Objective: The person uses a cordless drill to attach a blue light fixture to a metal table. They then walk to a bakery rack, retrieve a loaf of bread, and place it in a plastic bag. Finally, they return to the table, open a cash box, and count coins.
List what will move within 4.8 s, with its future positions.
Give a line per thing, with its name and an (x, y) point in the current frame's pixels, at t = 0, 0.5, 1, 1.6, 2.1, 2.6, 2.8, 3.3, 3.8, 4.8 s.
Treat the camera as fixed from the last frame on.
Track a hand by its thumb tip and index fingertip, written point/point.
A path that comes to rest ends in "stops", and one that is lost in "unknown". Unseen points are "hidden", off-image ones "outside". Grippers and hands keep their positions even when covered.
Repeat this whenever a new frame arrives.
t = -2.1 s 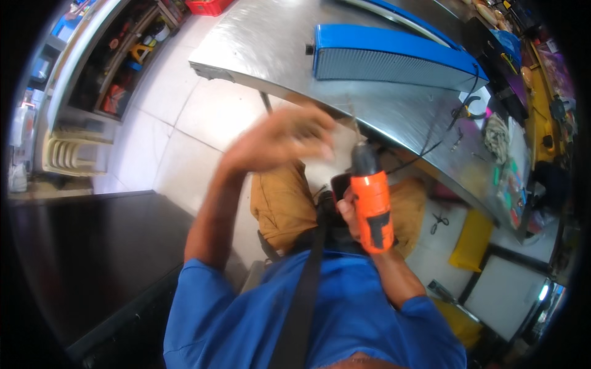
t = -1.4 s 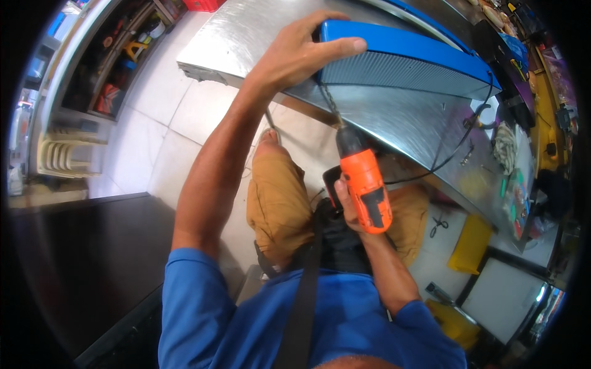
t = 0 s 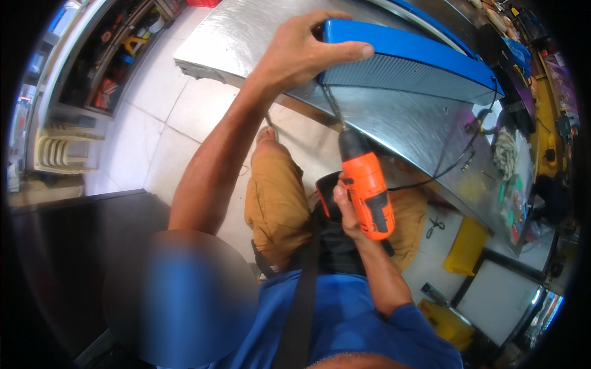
orange cordless drill: (366, 186) (364, 189) (355, 191) (354, 191) (356, 191) (350, 192) (348, 192) (348, 192) (349, 192) (362, 212)
long twist drill bit: (333, 105) (335, 105) (333, 105) (332, 106) (334, 105) (331, 104) (331, 104) (332, 104) (333, 105) (338, 122)
right hand: (337, 189)/(342, 178) (338, 189)/(341, 176) (327, 192)/(332, 184) (326, 193)/(330, 185) (335, 191)/(333, 181) (326, 195)/(324, 186) (325, 198)/(326, 187) (317, 199)/(325, 183) (326, 198)/(332, 181) (336, 211)/(341, 200)

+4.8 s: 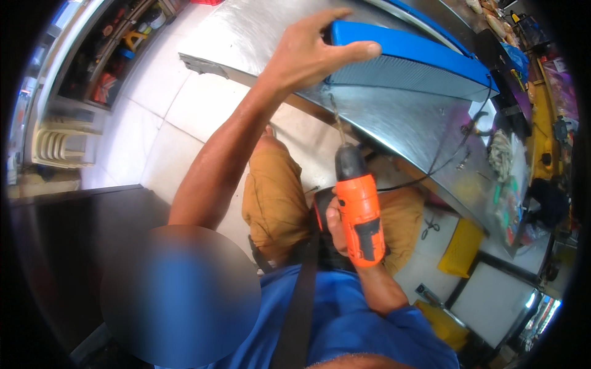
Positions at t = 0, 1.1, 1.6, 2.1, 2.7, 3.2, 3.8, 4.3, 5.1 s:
orange cordless drill: (358, 208) (381, 218) (381, 222) (421, 230) (382, 238) (395, 246) (425, 259) (421, 246) (421, 234)
long twist drill bit: (337, 120) (365, 134) (364, 136) (396, 144) (390, 169) (452, 133) (447, 134) stops
short silver screwdriver bit: (464, 160) (464, 160) (464, 160) (464, 160) (464, 160) (464, 160) (453, 149) (442, 139) (439, 163)
left hand: (371, 60)/(341, 18) (320, 80)/(311, 77) (327, 91)/(324, 87) (417, 189)/(427, 163) (389, 218)/(393, 196) (440, 135)/(436, 124) (454, 160)/(449, 145) (433, 141)/(434, 130) (435, 143)/(434, 146)
right hand: (333, 208)/(337, 197) (354, 217)/(358, 209) (354, 223)/(358, 215) (382, 239)/(383, 220) (374, 230)/(400, 209) (386, 241)/(402, 223) (409, 249)/(412, 249) (400, 242)/(414, 232) (399, 233)/(412, 223)

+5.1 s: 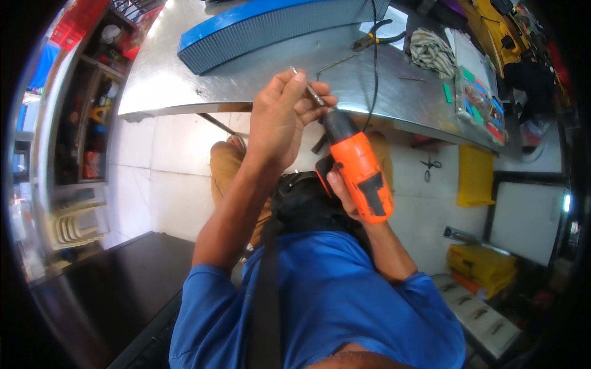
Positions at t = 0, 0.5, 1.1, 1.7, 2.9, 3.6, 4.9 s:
orange cordless drill: (356, 166) (371, 166) (374, 163) (357, 172) (336, 188) (344, 217) (319, 148)
short silver screwdriver bit: (308, 87) (313, 96) (307, 111) (283, 115) (290, 107) hidden (263, 85)
left hand: (298, 73)/(306, 77) (306, 83)/(315, 86) (297, 87)/(316, 95) (268, 97)/(282, 95) (287, 106)/(305, 129) (309, 201)/(312, 184) (219, 75)/(229, 72)
right hand: (329, 174)/(338, 158) (335, 181)/(339, 161) (344, 179)/(342, 156) (330, 185)/(333, 176) (322, 182)/(327, 177) (341, 202)/(338, 178) (294, 164)/(297, 138)

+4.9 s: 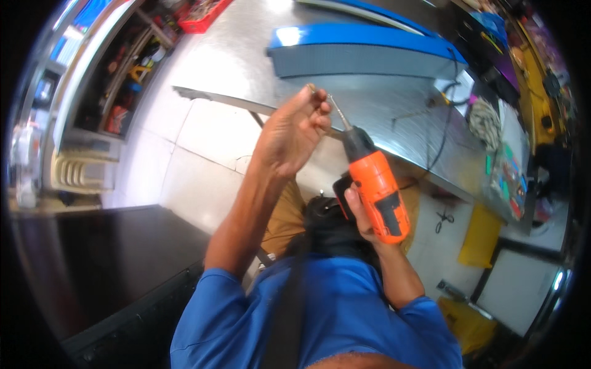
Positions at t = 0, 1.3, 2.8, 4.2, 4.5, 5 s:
orange cordless drill: (375, 188) (324, 158) (316, 155) (312, 155) stops
short silver screwdriver bit: (340, 113) (289, 93) (291, 90) stops
left hand: (304, 89)/(314, 90) (274, 86)/(283, 85) (293, 31)/(303, 28) stops
right hand: (347, 197)/(357, 173) (301, 167)/(310, 150) (300, 159)/(306, 148) (300, 159)/(305, 148) (307, 153)/(308, 145) (311, 152)/(309, 140)

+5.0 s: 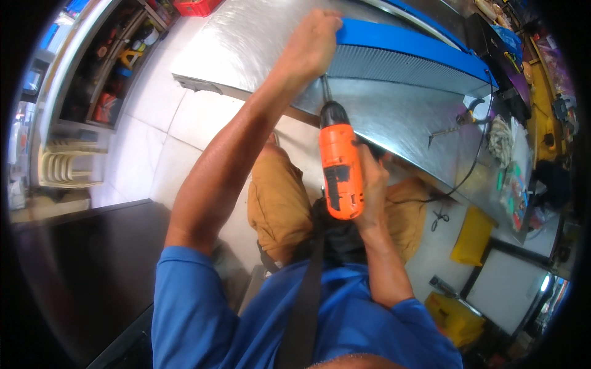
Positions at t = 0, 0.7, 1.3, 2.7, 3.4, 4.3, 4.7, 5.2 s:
orange cordless drill: (340, 162) (376, 190) (399, 201) (482, 134) stops
blue impulse heat sealer: (411, 54) (423, 65) (373, 51) (363, 55) (395, 68) (375, 65) (370, 58) outside
short silver screwdriver bit: (326, 88) (352, 114) (384, 124) hidden hidden hidden hidden hidden
left hand: (332, 19)/(338, 18) (347, 70)/(332, 20) (242, 80)/(234, 21) (346, 53)/(334, 8) (377, 87)/(366, 53) (382, 87)/(363, 61) (363, 75)/(335, 52) outside
right hand: (342, 163)/(341, 150) (371, 197)/(381, 174) (391, 211)/(400, 193) (443, 45)/(445, 29) (371, 33)/(370, 36) (386, 35)/(385, 25) (394, 68)/(376, 74) outside

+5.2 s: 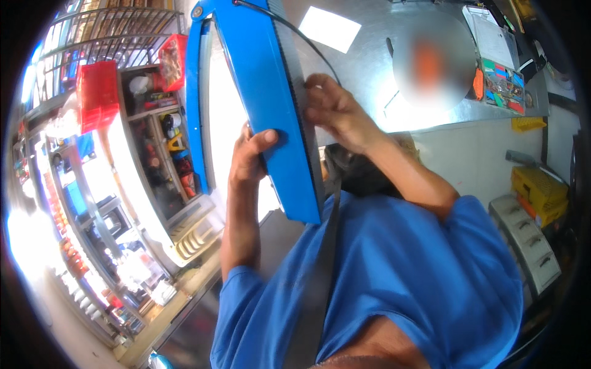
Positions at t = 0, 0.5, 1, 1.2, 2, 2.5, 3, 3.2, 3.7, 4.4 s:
blue impulse heat sealer: (272, 106) (282, 116) (279, 121) (284, 100) (312, 119) (306, 120) (321, 107) (329, 107) (337, 86) (350, 80)
left hand: (275, 135)/(285, 111) (308, 149)/(276, 107) (290, 156)/(269, 123) (299, 143)/(251, 102) (305, 122)/(270, 85) (274, 174)/(300, 151) (290, 133)/(322, 127) (301, 126)/(328, 128) (343, 104)/(334, 102) (345, 65)/(343, 76)
right hand: (310, 112)/(300, 84) (310, 140)/(294, 92) (291, 143)/(279, 100) (297, 121)/(282, 95) (335, 68)/(297, 74) (338, 57)/(305, 70) (335, 70)/(310, 79) (342, 68)/(322, 78) (323, 72)/(330, 73) (348, 73)/(350, 75)

